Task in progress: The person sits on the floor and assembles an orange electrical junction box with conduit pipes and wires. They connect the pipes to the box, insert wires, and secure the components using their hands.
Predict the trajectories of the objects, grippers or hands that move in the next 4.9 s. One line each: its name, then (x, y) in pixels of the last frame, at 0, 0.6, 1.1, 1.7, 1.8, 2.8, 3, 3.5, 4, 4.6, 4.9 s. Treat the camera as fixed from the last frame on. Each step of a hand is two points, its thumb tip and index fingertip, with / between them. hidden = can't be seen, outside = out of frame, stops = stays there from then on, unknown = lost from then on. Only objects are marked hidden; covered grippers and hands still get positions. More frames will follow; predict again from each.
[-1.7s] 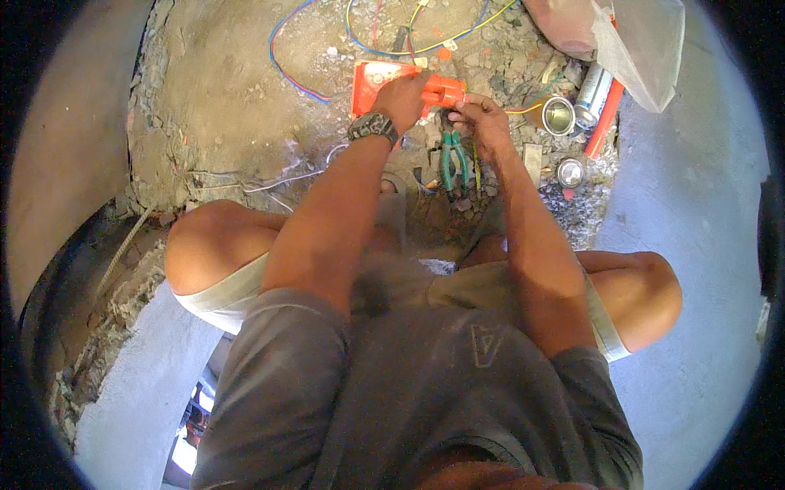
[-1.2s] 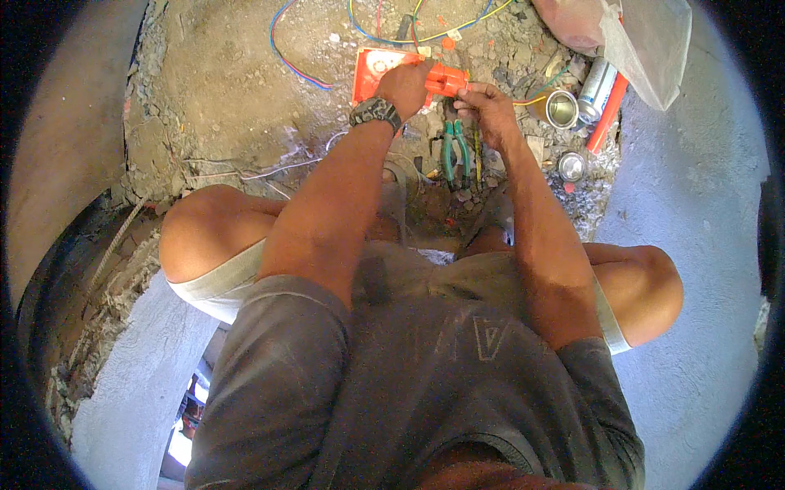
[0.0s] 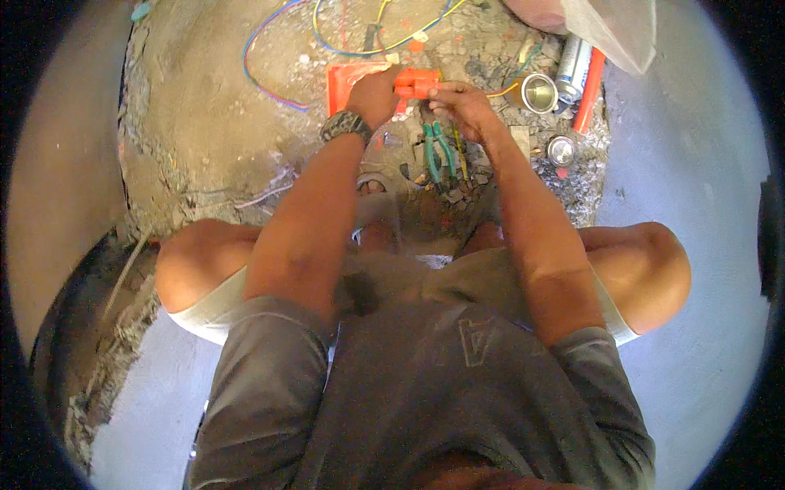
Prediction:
right hand: (430, 91)/(432, 89) (428, 92)/(429, 90) (432, 93)/(433, 90) (436, 96)/(435, 93) (436, 96)/(435, 94) (430, 95)/(431, 92) (430, 96)/(431, 92) (416, 98)/(419, 95) (426, 95)/(427, 91) stops

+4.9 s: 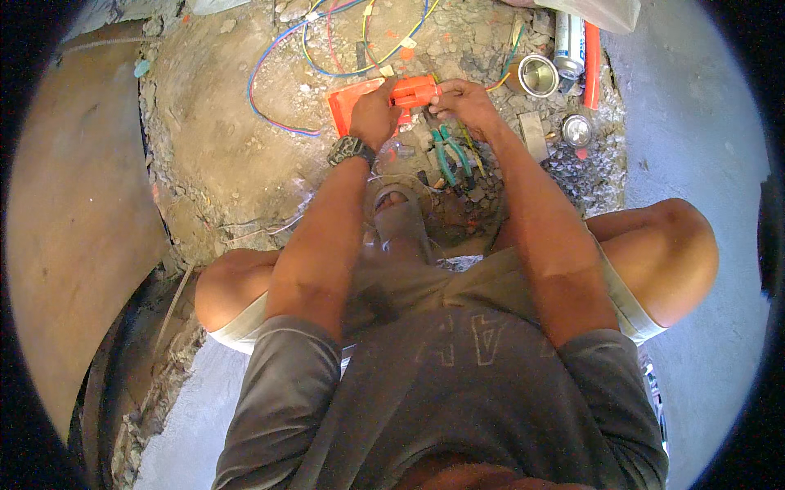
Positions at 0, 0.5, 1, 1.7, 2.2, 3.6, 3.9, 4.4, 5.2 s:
orange junction box: (358, 108) (357, 108) (358, 110) (359, 110) (359, 111) (359, 109) (361, 110) (361, 113) (373, 124)
short orange conduit pipe: (408, 100) (406, 101) (407, 102) (413, 99) (412, 99) (411, 102) (417, 99) (414, 99) (419, 27)
small orange conduit connector: (426, 98) (423, 98) (422, 100) (426, 95) (426, 97) (433, 103) (463, 118) (497, 115) (497, 115)
left hand: (398, 109)/(394, 80) (396, 109)/(393, 79) (400, 109)/(394, 80) (399, 102)/(400, 79) (403, 104)/(400, 79) (400, 109)/(396, 80) (403, 107)/(398, 77) (406, 108)/(396, 78) (444, 50)/outside
right hand: (432, 99)/(432, 94) (429, 100)/(429, 94) (432, 101)/(431, 93) (437, 92)/(438, 89) (436, 96)/(437, 91) (442, 107)/(442, 103) (468, 121)/(475, 113) (424, 90)/(433, 96) (453, 33)/(454, 14)

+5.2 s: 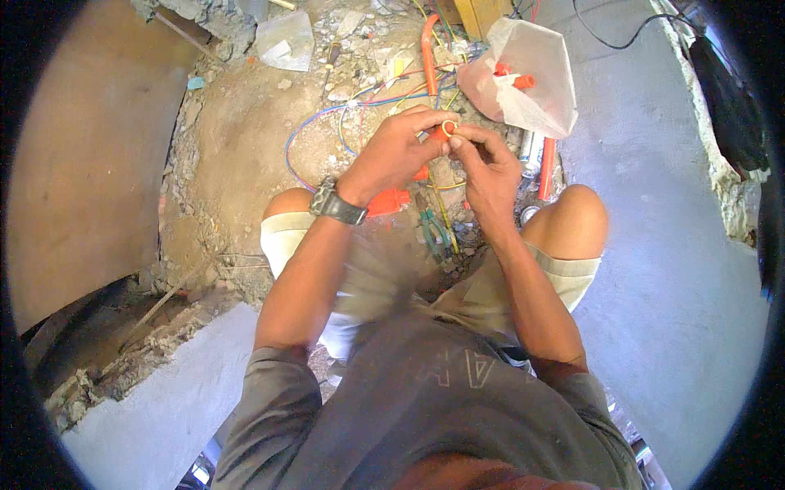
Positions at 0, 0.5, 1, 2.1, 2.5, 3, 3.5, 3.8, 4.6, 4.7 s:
short orange conduit pipe: (440, 134) (451, 155) (342, 149) (387, 153) (395, 147) (414, 119) (439, 87) (335, 108) (308, 162) (314, 163)
yellow hacksaw blade: (444, 214) (444, 214) hidden (439, 197) (452, 195) (581, 221) (603, 132) (393, 127) (311, 167) (315, 165)
left hand: (451, 148)/(453, 115) (440, 129)/(475, 131) (341, 127)/(359, 124) (355, 123)/(408, 136) (396, 115)/(423, 129) (480, 88)/(486, 88) (462, 109)/(442, 85) (353, 118)/(331, 115) (311, 163)/(310, 159) (317, 163)/(312, 159)
right hand: (457, 140)/(459, 129) (634, 212)/(627, 204) (509, 256)/(508, 256) (440, 216)/(452, 210) (468, 223)/(473, 218) (564, 254)/(564, 248) (578, 169)/(567, 150) (415, 145)/(404, 132) (348, 182)/(330, 148) (353, 182)/(334, 148)

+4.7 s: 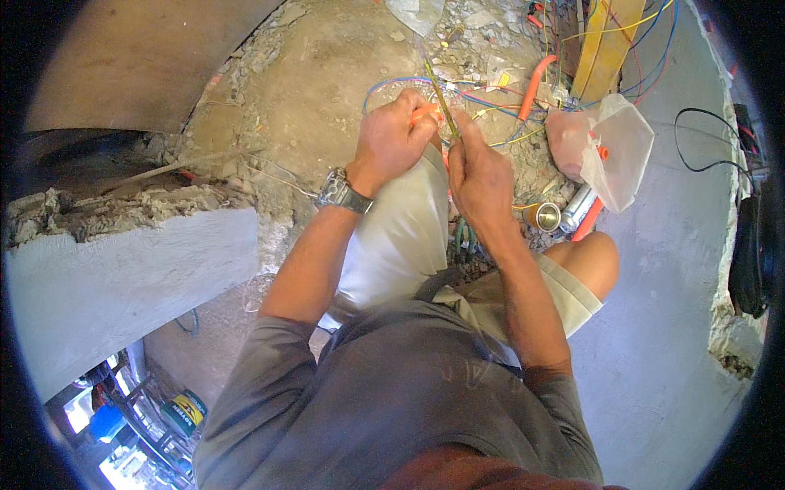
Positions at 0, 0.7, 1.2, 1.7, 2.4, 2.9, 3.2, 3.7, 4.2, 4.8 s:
short orange conduit pipe: (424, 113) (420, 114) (421, 115) (424, 114) (427, 112) (422, 94) (423, 94) (431, 97) hidden hidden
yellow hacksaw blade: (446, 113) (443, 138) (448, 114) (443, 126) (436, 108) (423, 81) (416, 78) (424, 83) (426, 77) (431, 78)
left hand: (429, 114)/(422, 109) (428, 117)/(420, 111) (429, 115)/(420, 114) (432, 119)/(423, 114) (432, 120)/(420, 108) (425, 102)/(411, 96) (414, 101)/(405, 100) (420, 107)/(413, 104) (427, 102)/(419, 100) (426, 97)/(421, 98)
right hand: (454, 148)/(458, 110) (453, 175)/(457, 142) (453, 148)/(458, 120) (454, 173)/(455, 130) (451, 154)/(449, 113) (435, 126)/(436, 93) (423, 124)/(430, 88) (440, 131)/(439, 103) (438, 116)/(437, 85) (441, 118)/(445, 88)

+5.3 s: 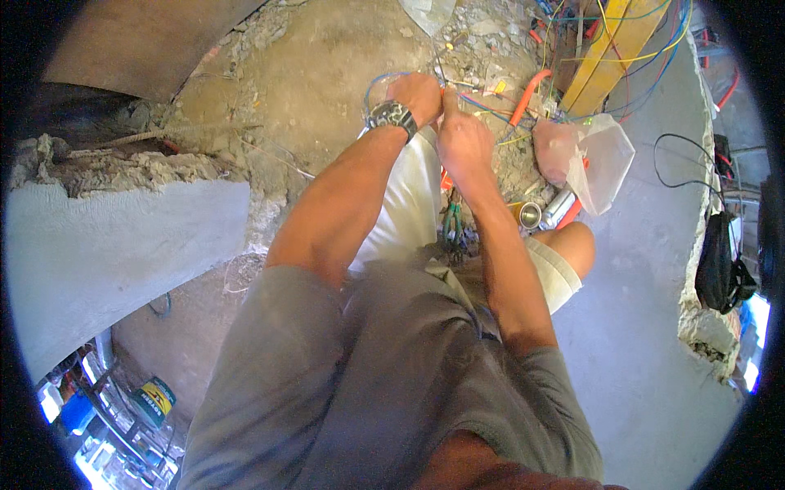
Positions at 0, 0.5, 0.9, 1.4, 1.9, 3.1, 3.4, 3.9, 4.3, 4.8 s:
yellow hacksaw blade: (443, 78) (445, 95) (445, 86) (455, 87) (447, 78) (450, 80) (451, 77) (457, 93) (455, 83) (448, 110)
right hand: (446, 125)/(452, 98) (455, 151)/(458, 121) (450, 125)/(451, 104) (451, 133)/(459, 115) (449, 123)/(454, 94) (449, 129)/(457, 98) (452, 114)/(460, 85) (458, 136)/(465, 110) (456, 117)/(457, 101) (464, 151)/(465, 132)

